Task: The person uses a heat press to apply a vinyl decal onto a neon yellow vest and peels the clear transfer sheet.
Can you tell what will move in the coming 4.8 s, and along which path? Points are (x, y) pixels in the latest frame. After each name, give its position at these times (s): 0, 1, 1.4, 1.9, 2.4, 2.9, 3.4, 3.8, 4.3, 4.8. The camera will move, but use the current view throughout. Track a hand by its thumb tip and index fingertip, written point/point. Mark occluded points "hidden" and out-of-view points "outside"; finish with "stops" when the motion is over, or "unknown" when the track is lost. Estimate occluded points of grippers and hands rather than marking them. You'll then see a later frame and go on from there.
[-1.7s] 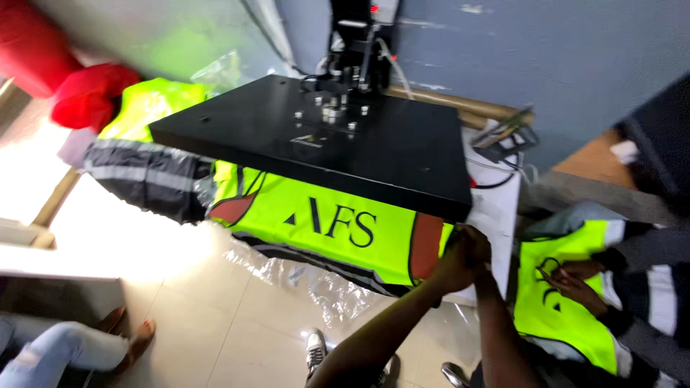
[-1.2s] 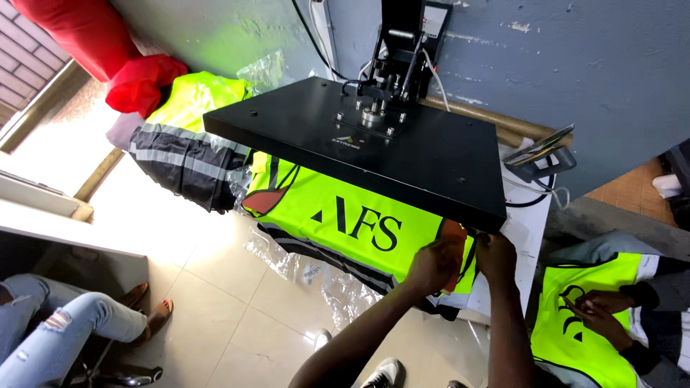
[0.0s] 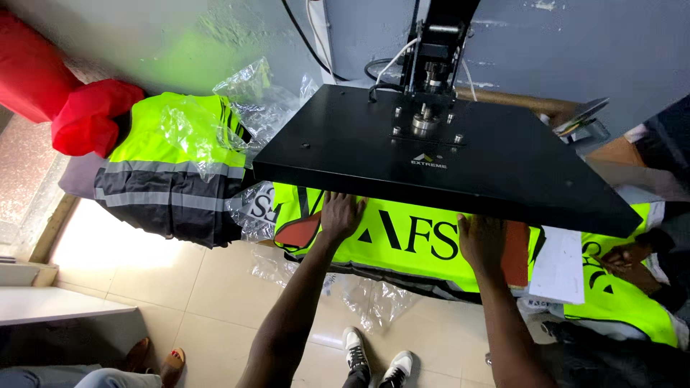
neon yellow safety vest with AFS logo: (404, 239) (401, 291) stops
black heat press platen with lever handle: (426, 149) (426, 149) (426, 149) (433, 75) (418, 157) (414, 209) (407, 199) (407, 193) (405, 195) (407, 201)
left hand: (365, 202)/(357, 184) (430, 281)/(433, 261) (495, 130)/(534, 41) outside outside (429, 187)/(414, 185) (405, 243)/(389, 239) (398, 249)/(396, 252) (397, 251)/(389, 250) (399, 271)/(406, 226)
right hand: (460, 210)/(470, 215) (432, 268)/(433, 264) (511, 105)/(528, 41) outside outside (428, 198)/(432, 173) (417, 273)/(415, 248) (410, 259)/(412, 259) (401, 259)/(410, 255) (399, 266)/(406, 260)

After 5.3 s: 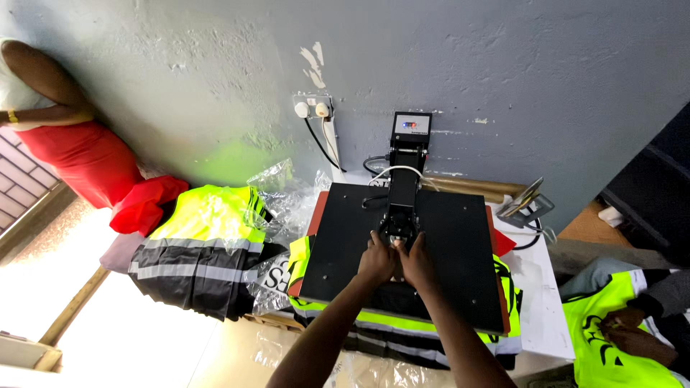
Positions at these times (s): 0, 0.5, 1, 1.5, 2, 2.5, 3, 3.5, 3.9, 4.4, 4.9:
neon yellow safety vest with AFS logo: (397, 325) (397, 325) (397, 325) (397, 325) (397, 325) (397, 325) (397, 325) (397, 325) (397, 325) (397, 325) (405, 284)
black heat press platen with lever handle: (401, 250) (402, 258) (396, 253) (407, 235) (402, 203) (403, 201) (407, 206) stops
left hand: (392, 248)/(373, 231) (403, 217)/(394, 241) (392, 214)/(386, 222) (399, 98)/(408, 108) (405, 45)/(415, 17) (410, 36)/outside (417, 118)/(408, 130) (396, 303)/(387, 273) (399, 301)/(383, 273) (381, 273)/(361, 256) (370, 255)/(363, 238)
right hand: (396, 241)/(418, 235) (405, 219)/(408, 244) (392, 225)/(410, 231) (400, 128)/(408, 120) (435, 42)/(431, 21) (434, 36)/outside (421, 122)/(428, 119) (420, 294)/(424, 282) (414, 301)/(426, 281) (432, 263)/(440, 250) (452, 262)/(455, 248)

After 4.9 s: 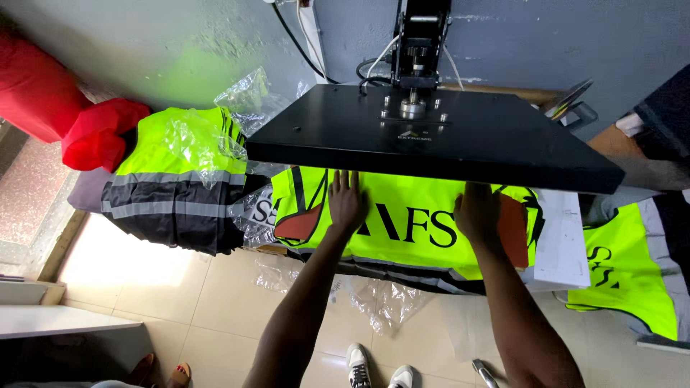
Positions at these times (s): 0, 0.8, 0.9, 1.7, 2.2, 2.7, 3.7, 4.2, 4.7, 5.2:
neon yellow safety vest with AFS logo: (408, 224) (403, 264) (401, 272) (360, 365) (399, 332) (421, 308) (421, 294) (417, 297) (403, 298) (397, 292)
left hand: (365, 190)/(356, 169) (339, 235)/(338, 228) (326, 233)/(327, 236) (376, 302)/(394, 315) (396, 311)/(371, 272) (398, 286)/(382, 262) (351, 247)/(345, 250) (372, 262)/(377, 251) (410, 236)/(401, 242) (405, 259)/(401, 254)
right hand: (462, 194)/(467, 177) (443, 284)/(440, 278) (455, 278)/(453, 270) (399, 329)/(388, 302) (433, 281)/(427, 286) (497, 267)/(489, 256) (508, 253)/(504, 244) (522, 246)/(498, 224) (424, 245)/(407, 253) (422, 246)/(415, 233)

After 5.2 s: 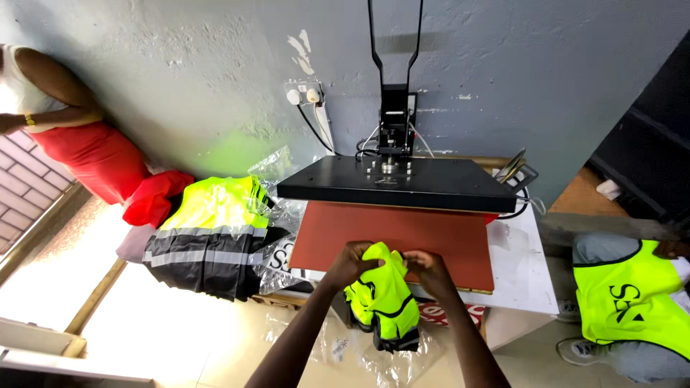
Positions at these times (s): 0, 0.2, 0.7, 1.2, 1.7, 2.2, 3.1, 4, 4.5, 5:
neon yellow safety vest with AFS logo: (383, 293) (386, 281) (386, 280) (388, 283) (399, 303) (394, 294) (377, 282) (395, 285) (391, 261) (388, 261)
left hand: (386, 262)/(383, 259) (357, 243)/(353, 241) (334, 271)/(327, 256) (310, 261)/(316, 253) (336, 288)/(354, 286) (369, 262)/(385, 256) (342, 248)/(346, 242) (312, 246)/(313, 251) (340, 211)/(327, 201) (392, 262)/(387, 256)
right hand: (404, 264)/(399, 254) (437, 244)/(435, 241) (467, 229)/(465, 226) (475, 228)/(470, 223) (467, 247)/(461, 247) (399, 274)/(395, 269) (411, 257)/(410, 253) (481, 270)/(477, 266) (444, 222)/(451, 211) (446, 234)/(453, 226)

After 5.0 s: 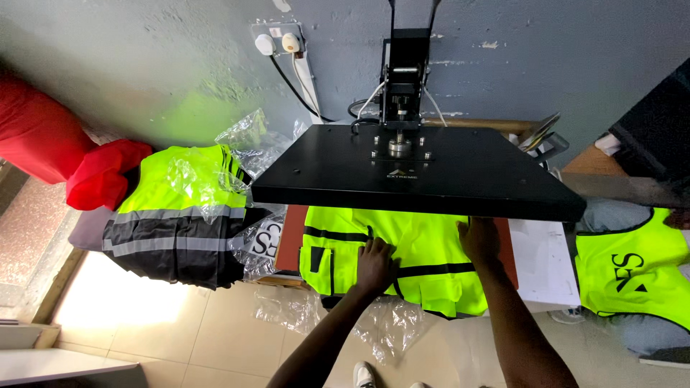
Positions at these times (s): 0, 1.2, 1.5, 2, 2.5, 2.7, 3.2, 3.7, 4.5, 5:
neon yellow safety vest with AFS logo: (394, 257) (393, 258) (393, 259) (402, 259) (400, 261) (403, 262) (393, 259) (399, 263) (415, 277) (406, 269)
left hand: (398, 260)/(393, 253) (332, 229)/(326, 231) (381, 241)/(369, 225) (406, 254)/(397, 241) (403, 239)/(402, 237) (402, 242)/(401, 237) (435, 244)/(430, 224) (382, 228)/(378, 219) (321, 260)/(326, 249) (322, 231)/(319, 225)
right hand: (460, 223)/(468, 213) (441, 221)/(442, 212) (441, 219)/(443, 205) (475, 222)/(476, 217) (491, 224)/(493, 226) (467, 239)/(466, 230) (446, 239)/(452, 226) (471, 226)/(473, 227) (519, 275)/(517, 265) (506, 230)/(510, 231)

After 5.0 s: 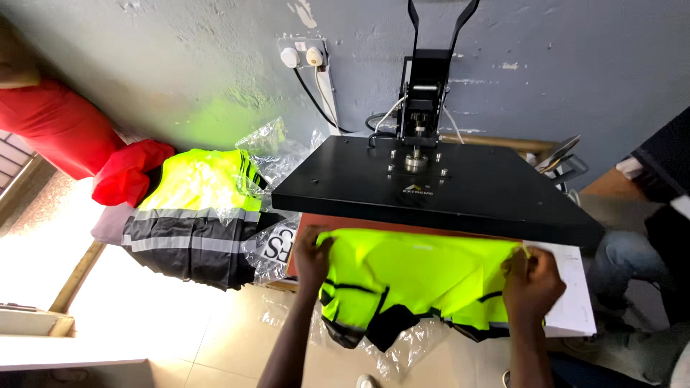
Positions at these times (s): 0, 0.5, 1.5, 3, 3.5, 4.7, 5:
neon yellow safety vest with AFS logo: (415, 280) (417, 271) (420, 272) (427, 272) stops
left hand: (334, 237)/(331, 231) (359, 215)/(351, 204) (397, 247)/(392, 239) (422, 273)/(431, 253) (428, 270)/(435, 253) (434, 278)/(430, 253) (433, 309)/(436, 293)
right hand: (519, 247)/(524, 249) (474, 232)/(480, 215) (433, 245)/(441, 237) (464, 253)/(480, 236) (454, 256)/(465, 240) (448, 282)/(464, 261) (450, 294)/(455, 282)

